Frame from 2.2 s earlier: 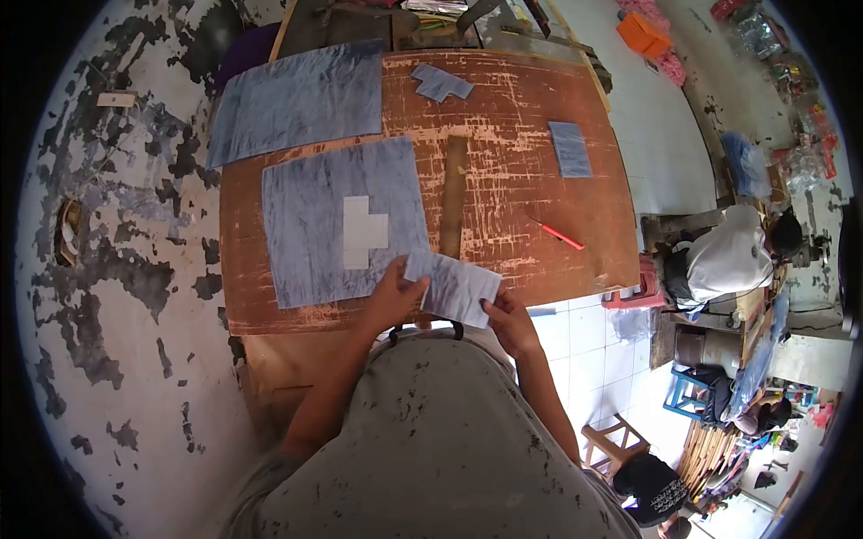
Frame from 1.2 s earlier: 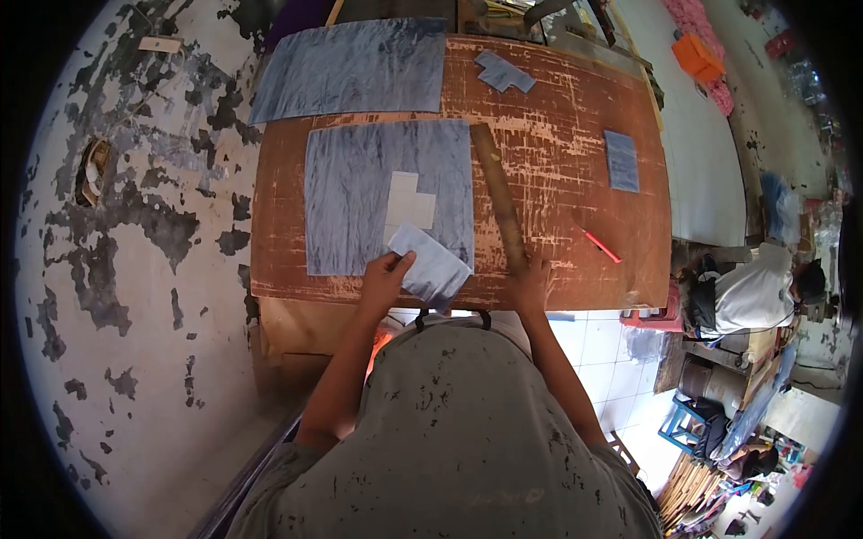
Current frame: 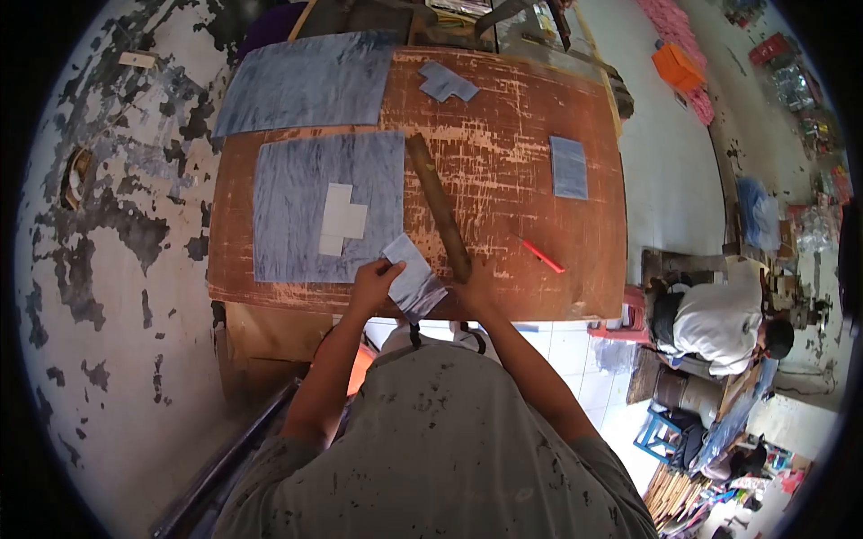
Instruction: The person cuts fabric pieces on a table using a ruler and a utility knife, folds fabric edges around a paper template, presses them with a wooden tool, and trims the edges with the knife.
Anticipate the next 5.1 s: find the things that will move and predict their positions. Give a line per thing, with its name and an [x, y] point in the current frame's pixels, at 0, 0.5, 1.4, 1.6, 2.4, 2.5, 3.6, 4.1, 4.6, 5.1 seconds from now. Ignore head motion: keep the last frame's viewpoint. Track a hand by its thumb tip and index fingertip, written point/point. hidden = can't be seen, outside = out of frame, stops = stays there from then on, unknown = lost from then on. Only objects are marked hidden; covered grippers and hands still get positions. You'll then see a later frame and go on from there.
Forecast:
L-shaped blue marbled fabric piece: [414, 278] [464, 255] stops
long brown ruler: [440, 208] [525, 231] [549, 183] [545, 177] [546, 185] stops
white paper template: [340, 220] [340, 220] [340, 220] [340, 220] [340, 220] [340, 220] [376, 232] [470, 255] stops
left hand: [402, 264]/[395, 275] [448, 230]/[438, 221] [361, 315]/[358, 311] [345, 306]/[344, 301] [323, 243]/[325, 226] [319, 244]/[323, 233] [293, 357]/[289, 354] [329, 277]/[322, 280] [448, 283]/[445, 243] [455, 278]/[452, 241]
right hand: [455, 283]/[471, 260] [556, 303]/[556, 285] [571, 236]/[575, 231] [563, 231]/[572, 218] [514, 278]/[531, 257] [496, 281]/[510, 262] [385, 249]/[395, 236] [460, 267]/[461, 263] [471, 276]/[484, 259] [478, 272]/[483, 249]

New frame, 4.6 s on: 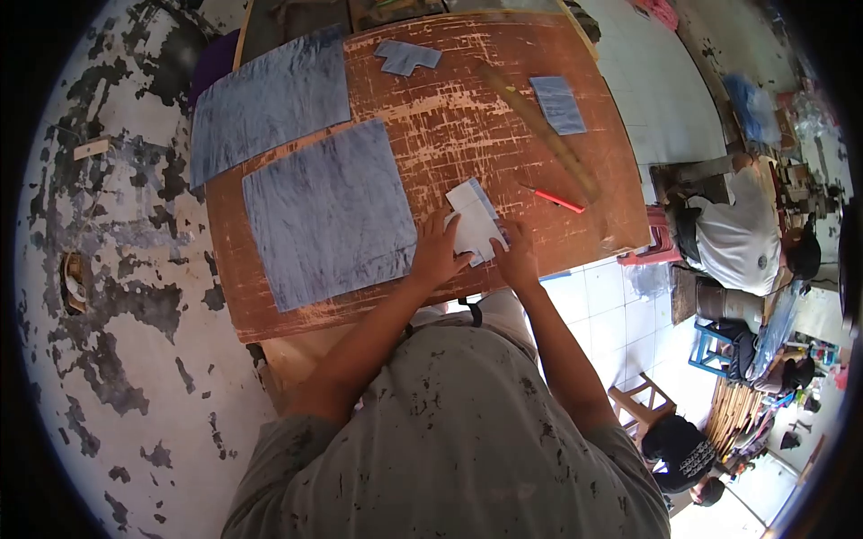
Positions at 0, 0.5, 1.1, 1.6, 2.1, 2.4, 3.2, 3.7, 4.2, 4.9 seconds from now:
right hand: [493, 241]/[502, 221] [499, 235]/[497, 211] [496, 223]/[494, 197] [478, 198]/[465, 181] [478, 199]/[465, 182] [477, 199]/[466, 181] [478, 199]/[467, 181] [477, 199]/[466, 181] [478, 199]/[466, 180] [555, 163]/[556, 145]

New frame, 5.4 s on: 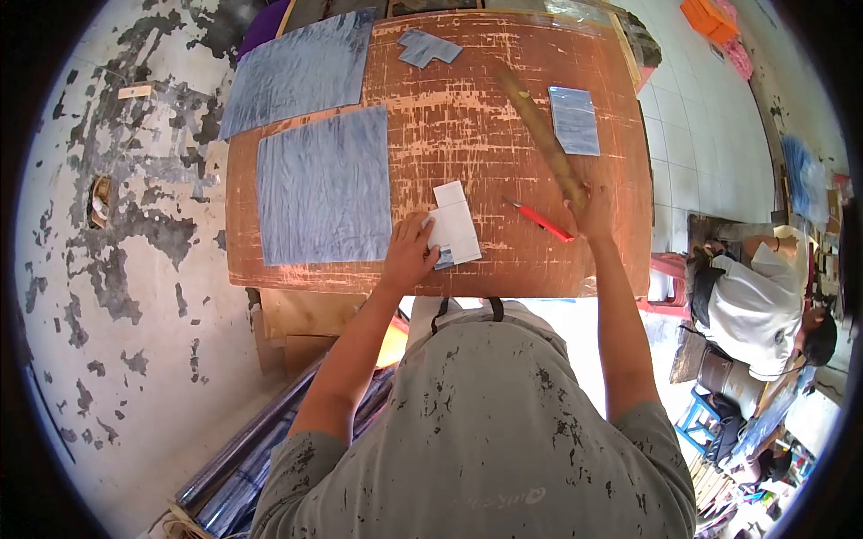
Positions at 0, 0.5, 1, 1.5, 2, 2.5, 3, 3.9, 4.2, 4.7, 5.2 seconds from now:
long brown ruler: [545, 137] [496, 192] [451, 228] [445, 233] [440, 236] [440, 240] [440, 242] stops
left hand: [436, 248]/[432, 220] [435, 249]/[431, 225] [428, 257]/[428, 235] [428, 259]/[427, 238] [427, 258]/[425, 241] [429, 260]/[427, 240] [433, 265]/[432, 235] stops
right hand: [568, 201]/[585, 180] [522, 264]/[527, 268] [464, 300]/[479, 294] [455, 299]/[475, 288] [443, 304]/[468, 287] [446, 307]/[469, 289] [453, 303]/[472, 290] [477, 247]/[483, 242] stops

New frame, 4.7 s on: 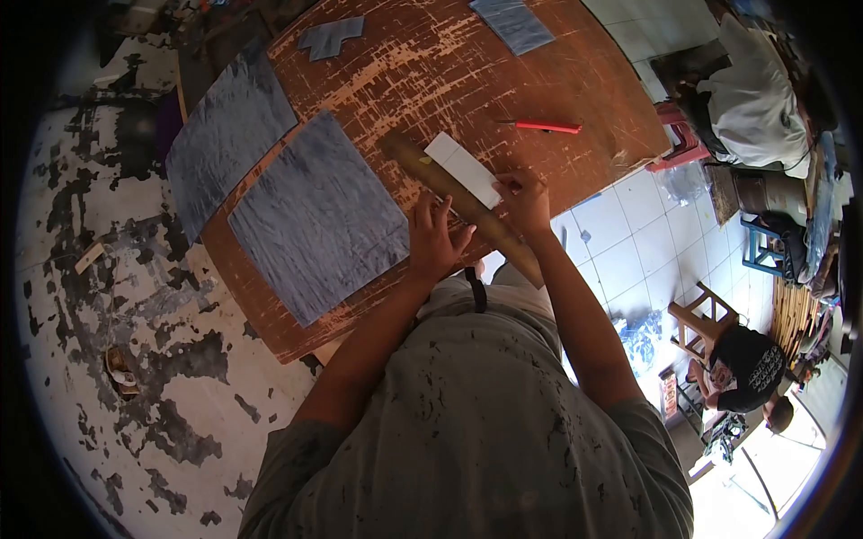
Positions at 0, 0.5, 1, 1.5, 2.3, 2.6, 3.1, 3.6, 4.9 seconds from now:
long brown ruler: [464, 203] [464, 204] [461, 209] [463, 222] [435, 246] stops
left hand: [471, 228]/[447, 195] [472, 229]/[448, 197] [476, 233]/[449, 195] [462, 226]/[434, 191] [457, 216]/[436, 184] [463, 218]/[442, 182] [461, 213]/[441, 179] [458, 208]/[442, 178] [457, 205]/[442, 178]

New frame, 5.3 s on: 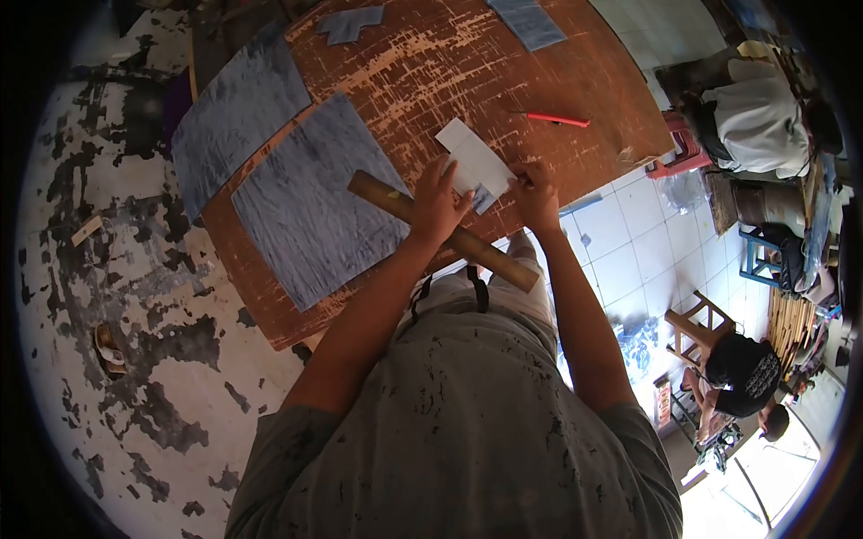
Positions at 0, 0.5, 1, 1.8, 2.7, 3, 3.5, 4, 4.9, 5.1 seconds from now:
left hand: [470, 193]/[454, 162] [470, 192]/[455, 161] [471, 193]/[453, 162] [471, 192]/[456, 158] [469, 192]/[454, 157] [469, 192]/[452, 157] [469, 194]/[452, 160] [470, 193]/[452, 164] [454, 179]/[458, 168] [459, 174]/[455, 172]
right hand: [513, 182]/[513, 168] [513, 182]/[512, 168] [514, 182]/[514, 167] [514, 177]/[514, 167] [510, 176]/[510, 165] [510, 175]/[510, 164] [510, 178]/[509, 166] [510, 178]/[510, 167] [500, 276]/[512, 246] [497, 277]/[504, 250]

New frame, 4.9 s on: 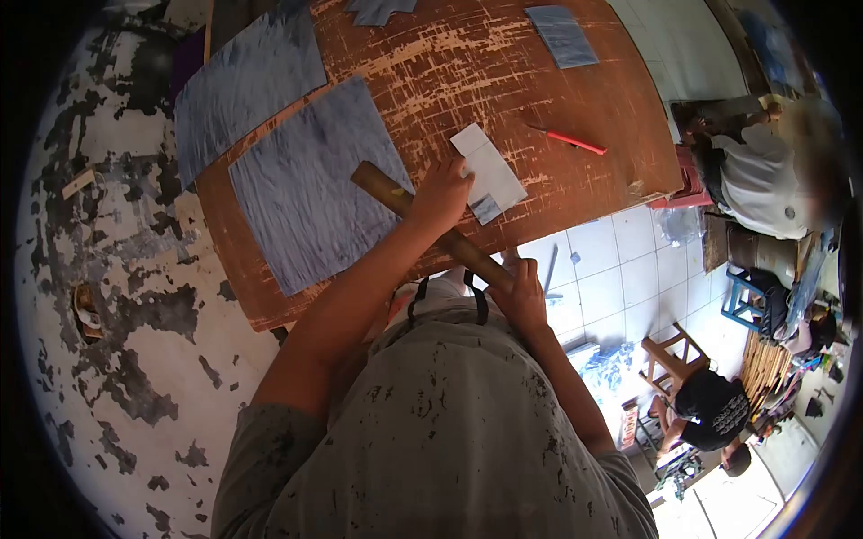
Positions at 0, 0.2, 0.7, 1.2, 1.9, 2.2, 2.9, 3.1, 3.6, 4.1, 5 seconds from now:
long brown ruler: [438, 230] [441, 232] [455, 225] [485, 215] [479, 219] [488, 218] [482, 209] [480, 207] [589, 202] [615, 119] [611, 128]
white paper template: [487, 170] [488, 170] [489, 170] [493, 170] [492, 173] [463, 134] [442, 119] [442, 119] [467, 161] [486, 172] [486, 169]
left hand: [464, 187]/[470, 176] [468, 182]/[465, 178] [471, 183]/[464, 182] [489, 181]/[475, 173] [485, 177]/[474, 165] [455, 137]/[451, 112] [438, 122]/[431, 100] [435, 122]/[430, 100] [462, 143]/[466, 138] [493, 195]/[491, 161] [498, 194]/[478, 166]
right hand: [494, 289]/[510, 261] [491, 290]/[503, 265] [506, 293]/[519, 275] [522, 286]/[538, 269] [517, 286]/[533, 267] [521, 285]/[539, 265] [519, 276]/[537, 252] [519, 274]/[536, 250] [588, 281]/[610, 268] [618, 184]/[638, 173] [505, 167]/[497, 148]

